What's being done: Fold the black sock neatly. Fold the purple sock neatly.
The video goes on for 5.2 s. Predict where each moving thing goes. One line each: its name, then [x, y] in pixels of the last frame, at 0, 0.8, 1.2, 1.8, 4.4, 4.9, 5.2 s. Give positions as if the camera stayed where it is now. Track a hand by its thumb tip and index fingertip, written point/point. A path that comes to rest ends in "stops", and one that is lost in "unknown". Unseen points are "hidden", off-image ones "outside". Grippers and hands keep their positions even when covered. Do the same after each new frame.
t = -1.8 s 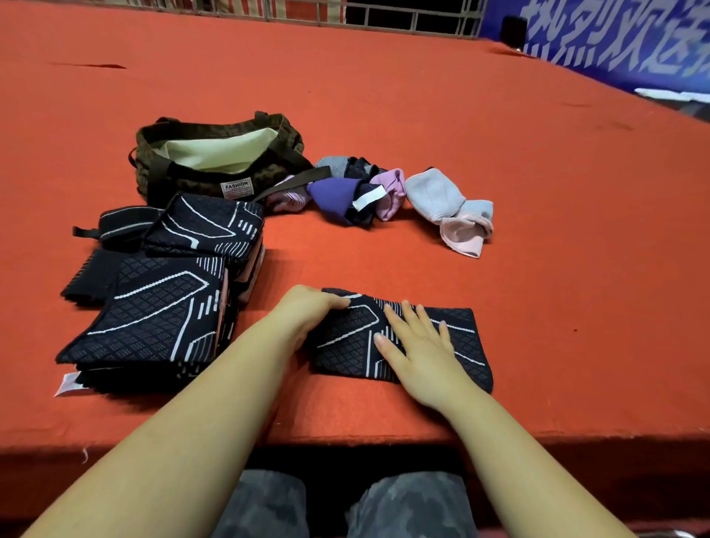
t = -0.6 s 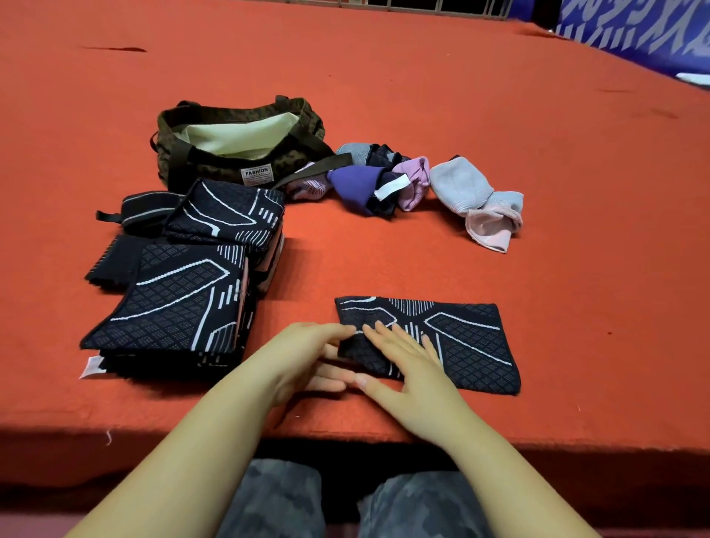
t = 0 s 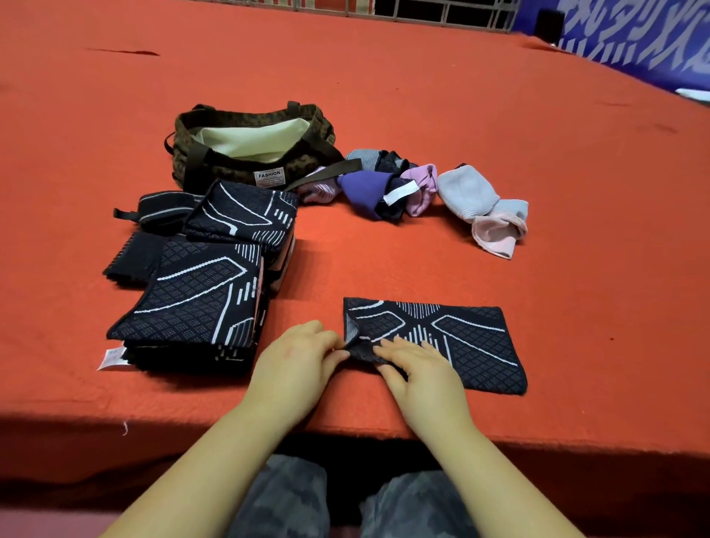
black sock with white lines: [435, 342] [436, 344] [457, 327] [461, 345] [241, 204] stops
dark purple patterned sock: [374, 194] [374, 194] [374, 194] [374, 194] [374, 194] [364, 187] [384, 212]
left hand: [351, 348]/[344, 348] [343, 355]/[359, 332] [459, 349]/[440, 286] [491, 365]/[474, 317] unknown
right hand: [377, 364]/[371, 346] [371, 348]/[370, 328] [457, 348]/[463, 315] [495, 362]/[508, 345] unknown

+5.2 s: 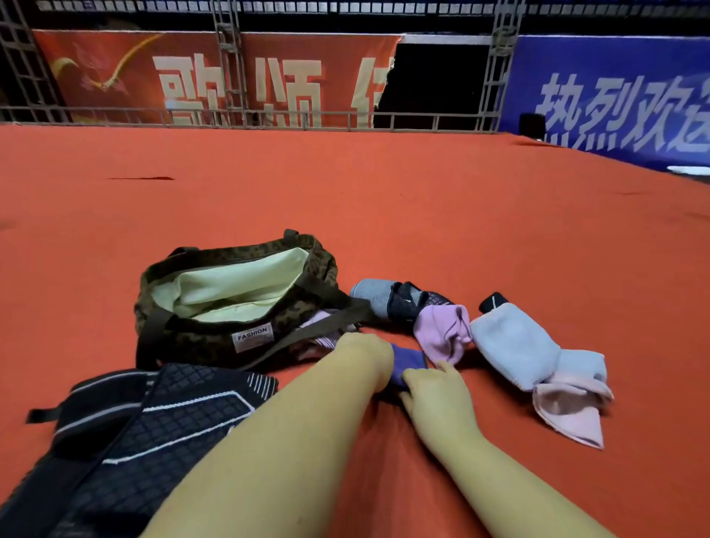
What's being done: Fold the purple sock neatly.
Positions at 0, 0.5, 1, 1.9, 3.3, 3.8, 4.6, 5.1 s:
dark purple patterned sock: [404, 366] [441, 526] outside outside outside outside outside outside
left hand: [379, 386]/[379, 369] outside/[396, 532] outside outside outside outside outside outside

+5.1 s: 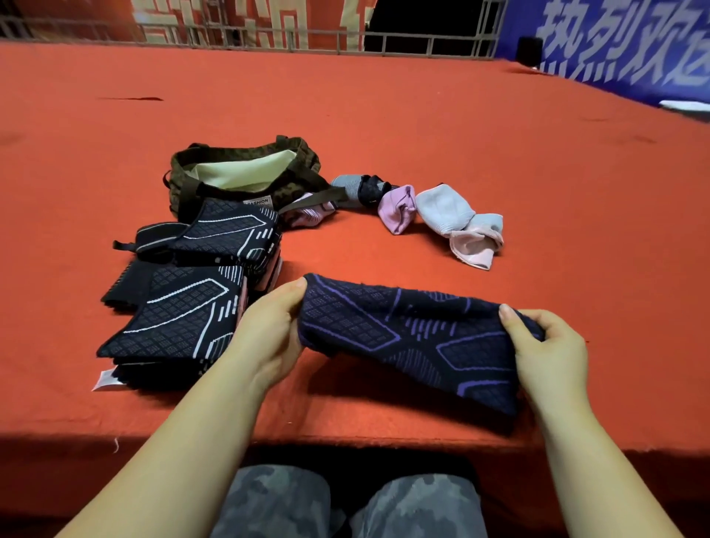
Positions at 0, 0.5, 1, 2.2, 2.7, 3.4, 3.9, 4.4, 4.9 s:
dark purple patterned sock: [413, 342] [422, 357] [424, 357] [394, 346] [383, 366] [375, 383] [396, 346] [370, 224] [356, 343]
left hand: [313, 278]/[335, 286] [357, 372]/[329, 367] [341, 339]/[338, 316] [385, 282]/[379, 276] [387, 289]/[386, 250] [367, 299]/[369, 267] [364, 344]/[363, 323] [349, 146]/[339, 143] [348, 430]/[350, 377]
right hand: [503, 307]/[501, 316] [383, 391]/[394, 363] [415, 353]/[417, 358] [387, 273]/[382, 271] [371, 309]/[380, 309] [364, 331]/[382, 324] [403, 292]/[414, 292] [434, 168]/[425, 158] [404, 408]/[394, 384]

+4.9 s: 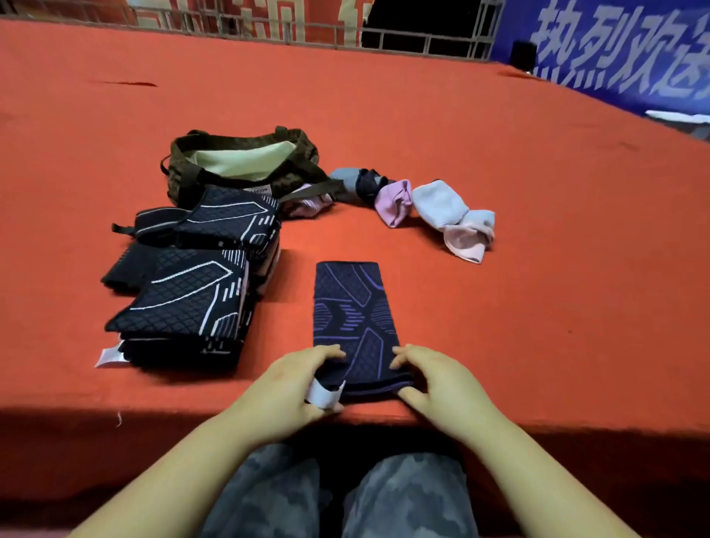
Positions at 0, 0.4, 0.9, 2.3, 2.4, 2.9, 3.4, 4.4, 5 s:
dark purple patterned sock: [355, 327] [353, 310] [353, 296] [361, 286] [361, 274] [302, 221] [227, 183] [232, 221] [224, 219]
left hand: [346, 408]/[348, 359] [333, 322]/[319, 328] [323, 272]/[307, 266] [354, 253]/[356, 245] [357, 243]/[354, 236] [260, 191]/[256, 180] [189, 174]/[123, 139] [189, 223]/[177, 202] [173, 218]/[210, 196]
right hand: [399, 389]/[390, 367] [386, 327]/[393, 327] [368, 268]/[378, 272] [380, 249]/[384, 226] [382, 246]/[384, 228] [321, 225]/[321, 214] [254, 171]/[259, 163] [253, 206]/[271, 179] [222, 218]/[242, 192]

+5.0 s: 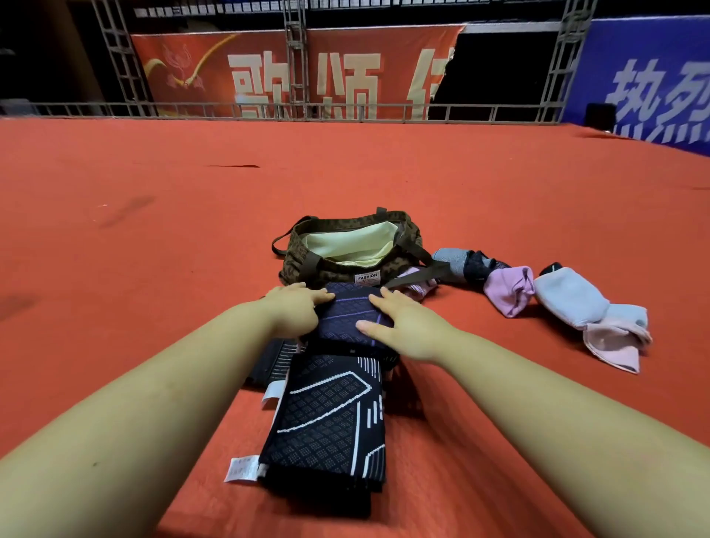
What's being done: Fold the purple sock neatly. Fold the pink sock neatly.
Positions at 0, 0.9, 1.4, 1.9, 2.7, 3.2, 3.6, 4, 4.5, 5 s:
light pink sock with pale lining: [570, 296] [570, 296] [560, 305] [547, 343] [533, 520] outside outside [539, 526] [538, 455] [540, 429]
left hand: [305, 315]/[335, 289] [520, 339]/[533, 321] [546, 323]/[546, 326] [541, 366]/[540, 371] outside [506, 467]/[484, 438] [496, 459]/[508, 458] [467, 419]/[492, 422] [437, 390]/[461, 395] [440, 367]/[460, 392]
right hand: [358, 321]/[370, 288] [577, 329]/[586, 307] [557, 333]/[559, 309] [559, 372]/[551, 367] [550, 476]/[560, 455] [523, 487]/[537, 502] [548, 499]/[530, 468] [556, 469]/[560, 479] [612, 436]/[608, 457] [665, 410]/[651, 422]

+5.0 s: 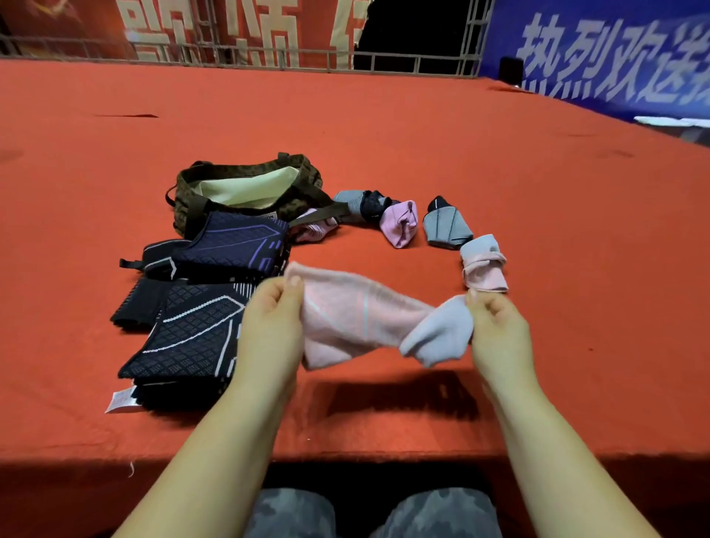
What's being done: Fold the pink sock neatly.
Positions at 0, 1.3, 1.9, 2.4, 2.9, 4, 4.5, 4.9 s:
light pink sock with pale lining: [379, 317] [380, 346] [404, 342] [382, 368] [404, 384] [394, 376] [391, 376] [387, 377]
left hand: [291, 275]/[306, 292] [362, 357]/[367, 342] [362, 333]/[363, 341] [376, 359]/[366, 347] [328, 338]/[332, 346] [393, 364]/[394, 355] [397, 381]/[386, 338] [328, 387]/[294, 353]
right hand: [472, 290]/[463, 301] [421, 347]/[416, 362] [483, 308]/[483, 313] [429, 376]/[431, 372] [465, 344]/[468, 339] [462, 352]/[450, 318] [464, 372]/[477, 344] [455, 387]/[475, 386]

